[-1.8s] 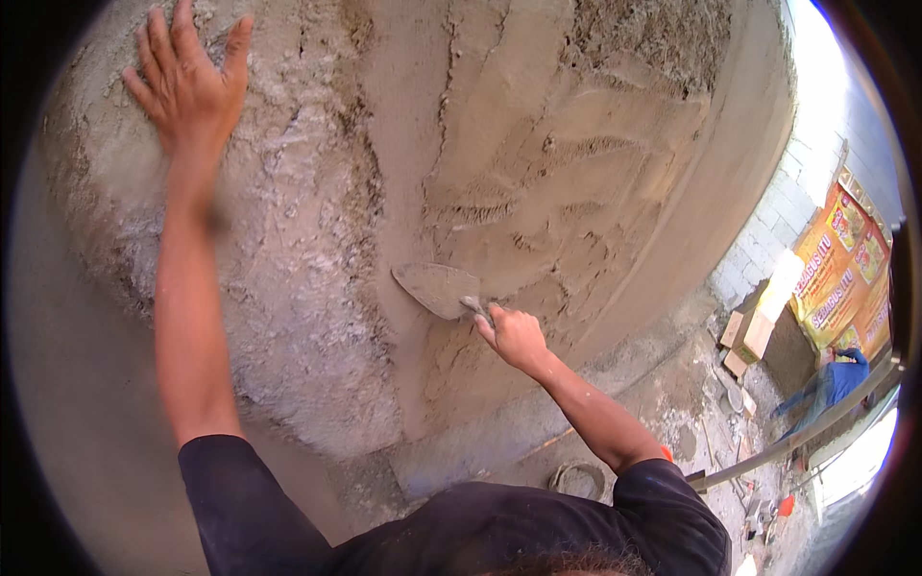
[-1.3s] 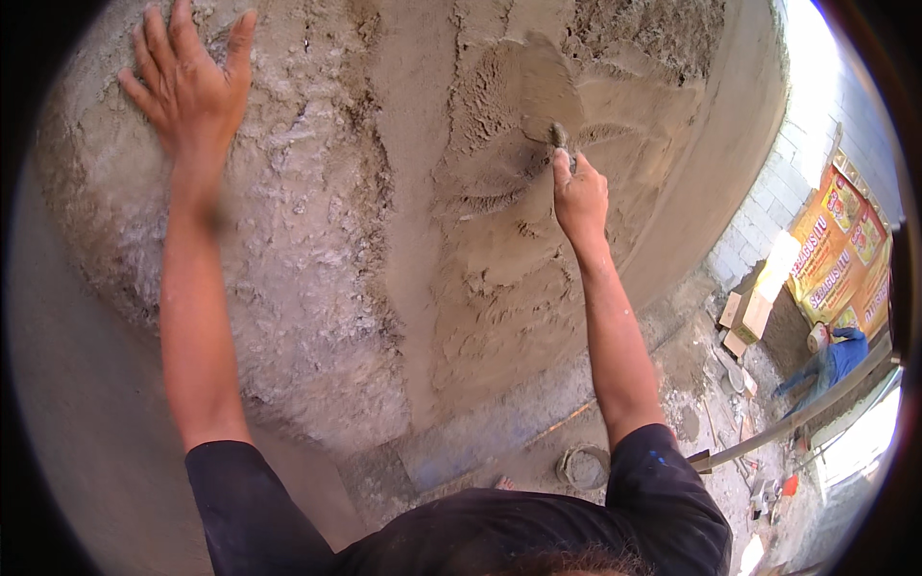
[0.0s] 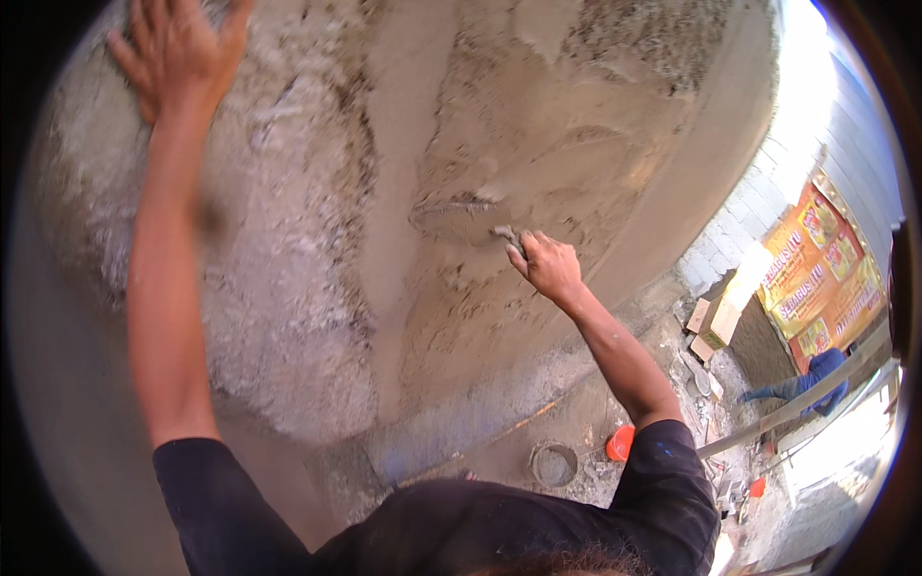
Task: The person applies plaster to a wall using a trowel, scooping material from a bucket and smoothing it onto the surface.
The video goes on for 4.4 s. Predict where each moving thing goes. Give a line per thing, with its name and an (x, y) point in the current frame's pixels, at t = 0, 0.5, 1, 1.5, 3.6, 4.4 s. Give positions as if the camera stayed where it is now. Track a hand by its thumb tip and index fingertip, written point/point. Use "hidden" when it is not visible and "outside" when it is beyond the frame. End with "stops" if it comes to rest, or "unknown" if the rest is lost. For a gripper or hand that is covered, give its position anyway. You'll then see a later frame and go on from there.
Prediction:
pointed trowel with wooden handle: (475, 225) (533, 149) (471, 210) (456, 273) (562, 532) (539, 471)
right hand: (509, 241)/(528, 240) (555, 179)/(559, 202) (496, 236)/(507, 241) (473, 297)/(468, 310) (554, 537)/(553, 545) (544, 481)/(544, 482)

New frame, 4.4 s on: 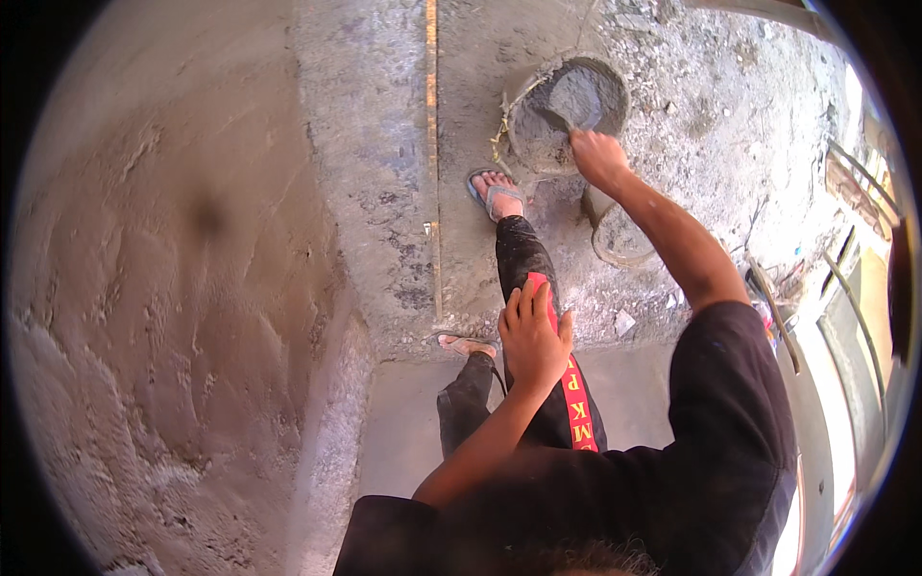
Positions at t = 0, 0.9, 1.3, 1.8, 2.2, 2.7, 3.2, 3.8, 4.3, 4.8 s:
pointed trowel with wooden handle: (559, 122) (579, 133) (641, 320) hidden hidden hidden hidden hidden hidden (200, 480)
left hand: (569, 314)/(545, 285) (570, 326)/(557, 295) (497, 362)/(466, 336) (386, 481)/(369, 471) (337, 492)/(326, 482) (319, 561)/(320, 556) outside outside outside outside
right hand: (584, 140)/(586, 137) (586, 190)/(587, 184) (645, 331)/(632, 327) unknown

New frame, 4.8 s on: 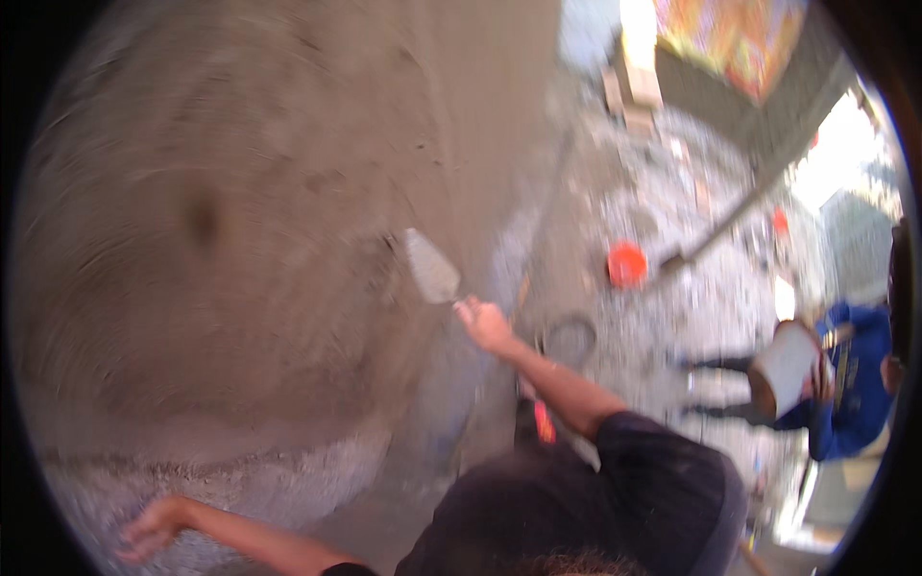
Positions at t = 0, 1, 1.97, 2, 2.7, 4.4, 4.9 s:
pointed trowel with wooden handle: (438, 278) (557, 352) (654, 138) (674, 120) (396, 107) hidden outside
left hand: (130, 532)/(121, 546) (565, 390)/(553, 378) (388, 484)/(379, 486) (382, 484)/(373, 487) (361, 480)/(362, 486) unknown
right hand: (453, 304)/(466, 304) (556, 358)/(562, 359) (621, 184)/(614, 164) (631, 153)/(625, 134) (397, 168)/(404, 145) unknown

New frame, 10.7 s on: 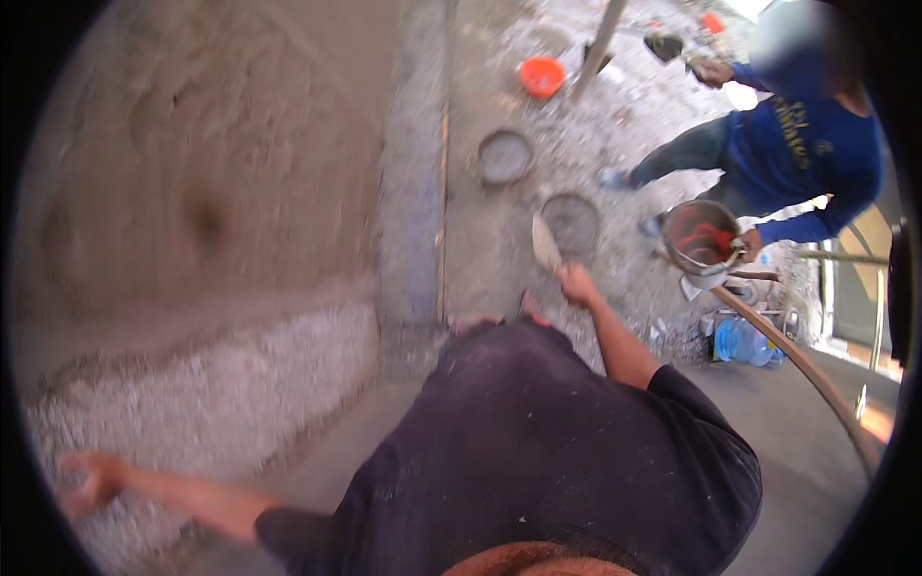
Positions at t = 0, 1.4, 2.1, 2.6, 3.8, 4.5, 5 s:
pointed trowel with wooden handle: (549, 252) (571, 251) (533, 183) (497, 154) (504, 160) outside hidden
right hand: (553, 269)/(563, 278) (576, 264)/(581, 275) (548, 195)/(555, 195) (507, 160)/(508, 163) (507, 181)/(512, 189) outside unknown

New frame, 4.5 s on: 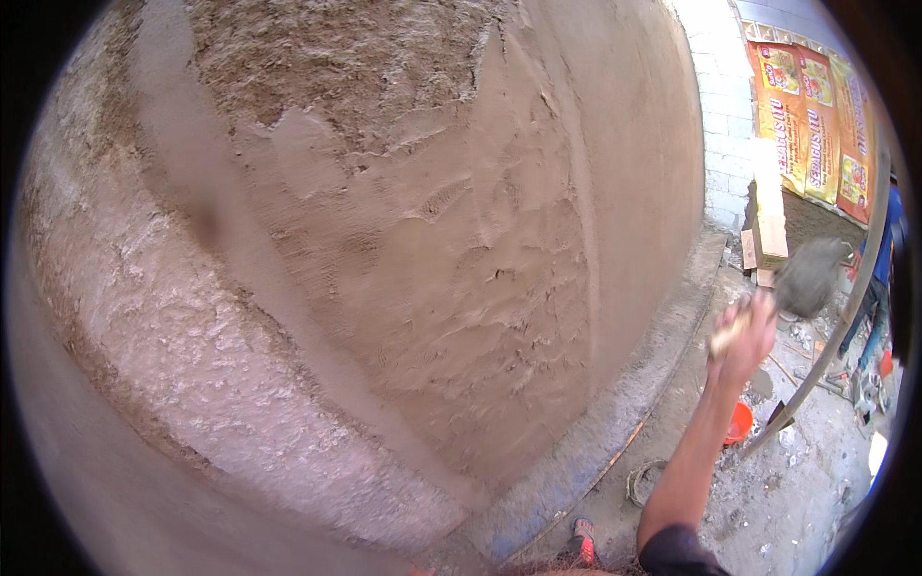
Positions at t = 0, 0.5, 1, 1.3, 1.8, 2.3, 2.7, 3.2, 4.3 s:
pointed trowel with wooden handle: (792, 291) (471, 73) (627, 488) (696, 506) (667, 497) (651, 507) (675, 434) (808, 160) (476, 134)
left hand: (442, 546)/(437, 552) (472, 532)/(469, 536) outside (547, 542)/(537, 543) (644, 509)/(636, 497) (631, 524)/(624, 512) (585, 539)/(577, 523) (274, 370)/(243, 361) (189, 252)/(158, 264)
right hand: (762, 297)/(762, 300) (488, 146)/(494, 133) (628, 521)/(638, 508) (696, 525)/(701, 525) (670, 505)/(673, 508) (645, 526)/(649, 531) (670, 453)/(666, 457) (760, 152)/(759, 155) (518, 147)/(525, 141)

